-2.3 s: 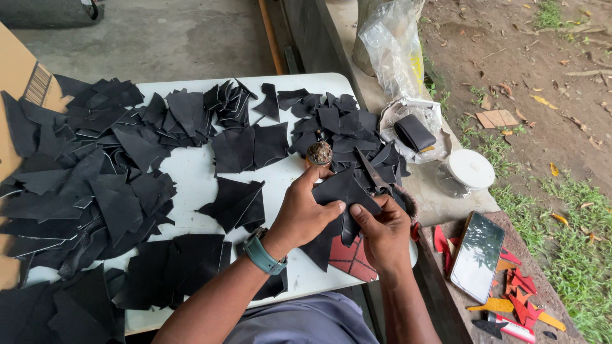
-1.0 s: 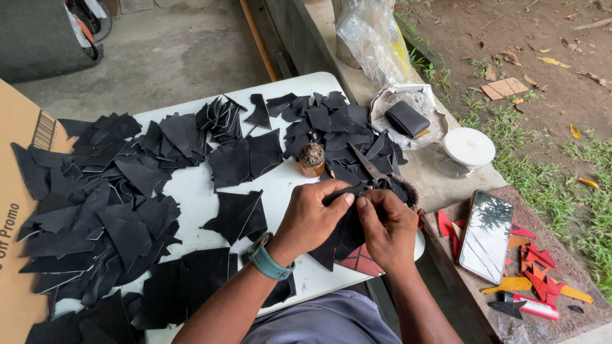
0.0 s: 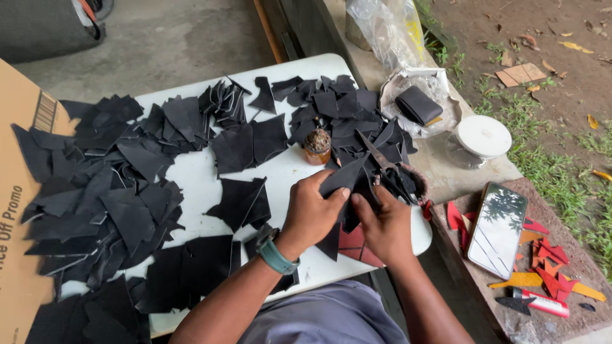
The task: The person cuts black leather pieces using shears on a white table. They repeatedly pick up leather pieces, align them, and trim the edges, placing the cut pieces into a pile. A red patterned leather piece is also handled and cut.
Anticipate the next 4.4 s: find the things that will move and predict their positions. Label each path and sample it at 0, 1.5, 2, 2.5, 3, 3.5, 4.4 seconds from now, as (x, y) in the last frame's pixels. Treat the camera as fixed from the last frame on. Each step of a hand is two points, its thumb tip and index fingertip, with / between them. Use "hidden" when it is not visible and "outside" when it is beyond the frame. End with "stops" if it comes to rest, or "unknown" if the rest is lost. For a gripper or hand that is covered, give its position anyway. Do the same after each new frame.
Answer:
large shears with wrapped handles: (387, 166) (387, 166) (387, 166) (387, 166) (388, 165) (423, 182) (413, 159)
squarish black leather patchwork piece: (352, 186) (352, 173) (340, 187) (333, 220) (314, 176) (318, 151) (342, 156)
left hand: (348, 188)/(347, 178) (340, 201)/(343, 194) (342, 210)/(341, 200) (328, 222)/(339, 216) (313, 185)/(290, 147) (312, 162)/(296, 128) (335, 176)/(339, 142)
right hand: (352, 199)/(356, 200) (357, 211)/(360, 203) (346, 211)/(346, 206) (362, 229)/(356, 228) (402, 194)/(409, 173) (382, 197)/(394, 187) (359, 186)/(374, 179)

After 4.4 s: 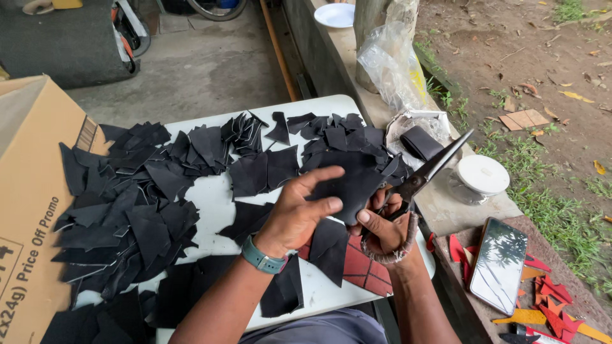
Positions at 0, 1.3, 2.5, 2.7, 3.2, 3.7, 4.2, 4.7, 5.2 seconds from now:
large shears with wrapped handles: (411, 188) (351, 215) (361, 218) (365, 217) (378, 214) (386, 211) (390, 205) (376, 195) (376, 195)
squarish black leather patchwork piece: (346, 183) (335, 149) (350, 170) (352, 172) (358, 185) (353, 186) (336, 239) (383, 234) (364, 260)
left hand: (339, 201)/(344, 170) (334, 171)/(330, 138) (348, 191)/(347, 157) (352, 198)/(353, 164) (358, 206)/(360, 174) (356, 209)/(357, 176) (329, 236)/(343, 212) (329, 251)/(312, 228) (315, 234)/(312, 226)
right hand: (362, 212)/(377, 206) (333, 224)/(340, 231) (343, 224)/(344, 237) (347, 224)/(347, 234) (356, 222)/(356, 232) (366, 224)/(368, 221) (392, 226)/(410, 197) (382, 239)/(388, 221) (359, 263)/(378, 240)

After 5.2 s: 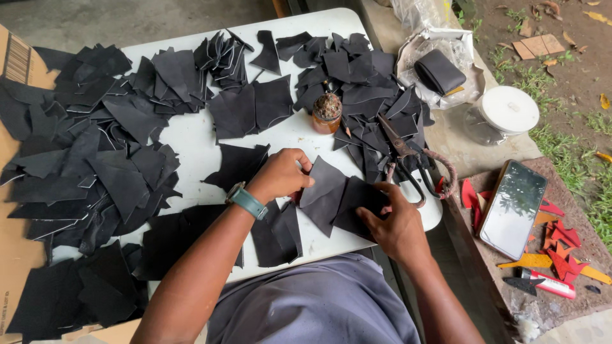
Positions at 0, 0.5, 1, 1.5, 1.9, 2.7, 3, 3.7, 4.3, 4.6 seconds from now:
squarish black leather patchwork piece: (363, 207) (359, 204) (355, 201) (351, 203) (349, 205) (355, 200) (359, 202) (365, 199) stops
tapered black leather patchwork piece: (323, 194) (319, 185) (320, 182) (317, 173) (314, 173) (303, 174) (303, 172) (309, 189) (325, 195) (327, 194)
red patterned leather piece: (352, 210) (352, 210) (347, 204) (342, 198) (336, 196) (329, 191) (329, 190) (295, 189) stops
left hand: (310, 181)/(307, 172) (309, 175)/(306, 167) (313, 175)/(307, 154) (335, 223)/(340, 193) (332, 234)/(341, 193) (345, 233)/(365, 195) (347, 234)/(370, 196) (310, 188)/(315, 152) (333, 170)/(329, 162) (336, 168)/(330, 162)
right hand: (359, 211)/(379, 186) (350, 224)/(374, 182) (341, 217)/(368, 177) (391, 196)/(385, 172) (380, 197)/(363, 179) (390, 209)/(392, 177) (395, 203)/(400, 173) (363, 223)/(364, 194) (359, 224)/(354, 191) (355, 223)/(354, 191)

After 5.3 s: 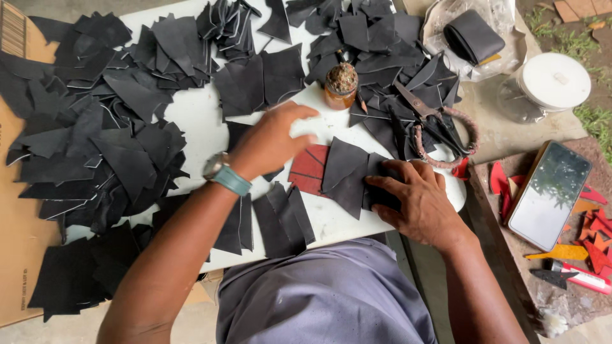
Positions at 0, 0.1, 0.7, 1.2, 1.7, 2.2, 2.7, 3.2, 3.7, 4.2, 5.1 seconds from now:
squarish black leather patchwork piece: (384, 183) (384, 183) (379, 184) (382, 182) (382, 185) (381, 187) (385, 185) (384, 184) (379, 190) (379, 190) (358, 106)
tapered black leather patchwork piece: (345, 175) (345, 176) (344, 177) (341, 175) (341, 175) (341, 181) (345, 180) (345, 178) (338, 182) (338, 182) (274, 102)
left hand: (315, 139)/(316, 114) (331, 160)/(335, 126) (339, 167)/(345, 143) (297, 159)/(303, 140) (256, 165)/(258, 144) (326, 180)/(335, 145) (332, 189)/(341, 144) (334, 190)/(340, 143) (332, 147)/(334, 116) (334, 159)/(331, 120) (269, 93)/(258, 57)
right hand: (376, 211)/(370, 182) (374, 212)/(369, 181) (373, 209)/(368, 176) (374, 208)/(375, 162) (447, 169)/(441, 154) (379, 205)/(383, 171) (378, 200)/(381, 166) (373, 198)/(382, 166) (419, 158)/(409, 151) (408, 167)/(402, 154) (388, 99)/(391, 75)

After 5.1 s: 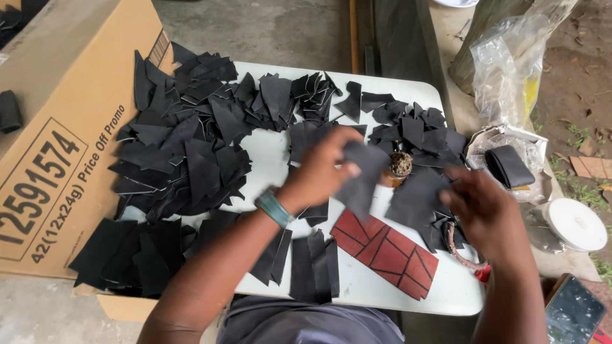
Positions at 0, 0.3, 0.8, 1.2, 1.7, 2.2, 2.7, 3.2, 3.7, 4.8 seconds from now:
squarish black leather patchwork piece: (419, 198) (352, 145) (347, 134) (354, 147) stops
tapered black leather patchwork piece: (361, 178) (311, 140) (318, 135) (323, 147) stops
pointed black leather patchwork piece: (299, 195) (299, 195) (299, 195) (299, 195) (336, 213) (350, 203) (512, 281) stops
broad black leather piece: hidden hidden hidden hidden (355, 226) (361, 206) (449, 243) (425, 230) (417, 220) (412, 215)
left hand: (355, 169)/(359, 142) (307, 133)/(301, 109) (310, 128)/(303, 105) (293, 123)/(291, 119) (328, 225)/(312, 175) (329, 208)/(323, 177) (403, 230)/(398, 193) (423, 234)/(415, 214) (405, 218)/(408, 206) (413, 223)/(418, 224)
right hand: (447, 201)/(452, 182) (365, 135)/(363, 125) (349, 131)/(356, 109) (355, 145)/(358, 140) (355, 223)/(366, 190) (357, 210)/(371, 180) (453, 246)/(450, 215) (432, 255)/(428, 218) (440, 238)/(431, 227) (441, 243)/(432, 223)

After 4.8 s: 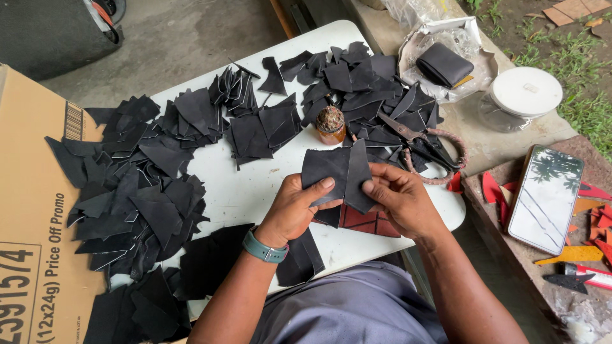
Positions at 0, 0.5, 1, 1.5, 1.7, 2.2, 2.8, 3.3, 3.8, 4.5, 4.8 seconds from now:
broad black leather piece: (325, 174) (320, 172) (318, 175) (323, 177) (323, 178) (332, 172) (332, 169) (337, 169) (343, 190) (347, 195) (350, 203)
narrow black leather strip: (359, 177) (370, 168) (359, 169) (359, 170) (360, 171) (369, 169) (369, 166) (376, 165) (375, 179) (381, 192) (387, 203)
left hand: (329, 181)/(340, 178) (320, 178)/(336, 174) (317, 181)/(333, 177) (322, 184)/(339, 181) (323, 184)/(341, 181) (332, 182)/(349, 177) (343, 182)/(351, 174) (354, 185)/(349, 169) (350, 187)/(353, 172) (365, 185)/(366, 162) (369, 181)/(374, 171)
right hand: (370, 186)/(359, 169) (372, 188)/(368, 174) (361, 194)/(360, 177) (361, 194)/(361, 179) (362, 194)/(361, 177) (371, 192)/(372, 175) (368, 190)/(370, 172) (367, 190)/(371, 175) (368, 199)/(370, 181) (373, 190)/(380, 179) (389, 179)/(390, 170)

